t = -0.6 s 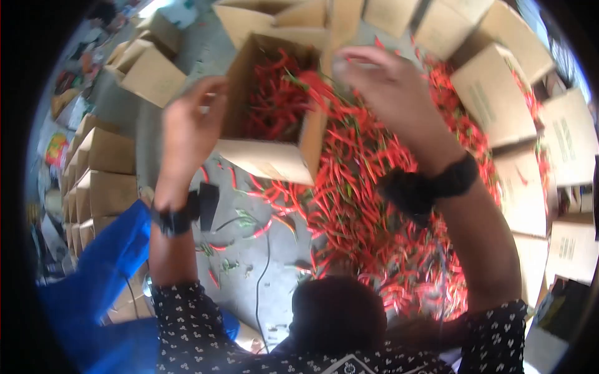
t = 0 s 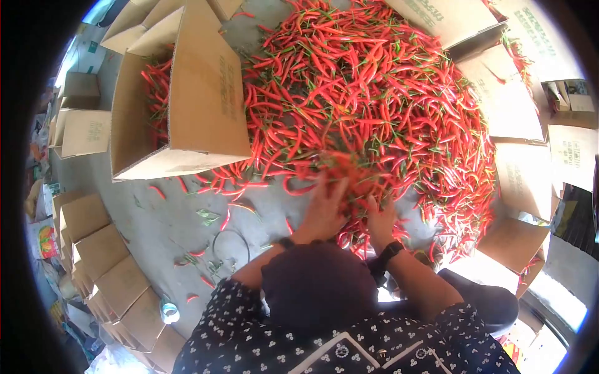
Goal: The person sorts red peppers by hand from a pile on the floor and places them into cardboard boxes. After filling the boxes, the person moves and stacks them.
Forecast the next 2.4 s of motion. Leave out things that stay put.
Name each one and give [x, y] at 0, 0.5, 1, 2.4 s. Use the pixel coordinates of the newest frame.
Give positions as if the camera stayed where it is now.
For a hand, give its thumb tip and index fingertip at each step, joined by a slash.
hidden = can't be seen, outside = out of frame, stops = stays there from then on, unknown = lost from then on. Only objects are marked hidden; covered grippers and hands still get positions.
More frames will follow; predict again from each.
bunch of red chili peppers: [356, 182] [365, 199] [369, 179] [126, 92]
left hand: [349, 217]/[344, 175] [339, 123]/[324, 88] [360, 210]/[358, 157] [106, 133]/[88, 123]
right hand: [371, 196]/[390, 192] [414, 222]/[426, 229] [384, 176]/[396, 175] [142, 88]/[158, 24]

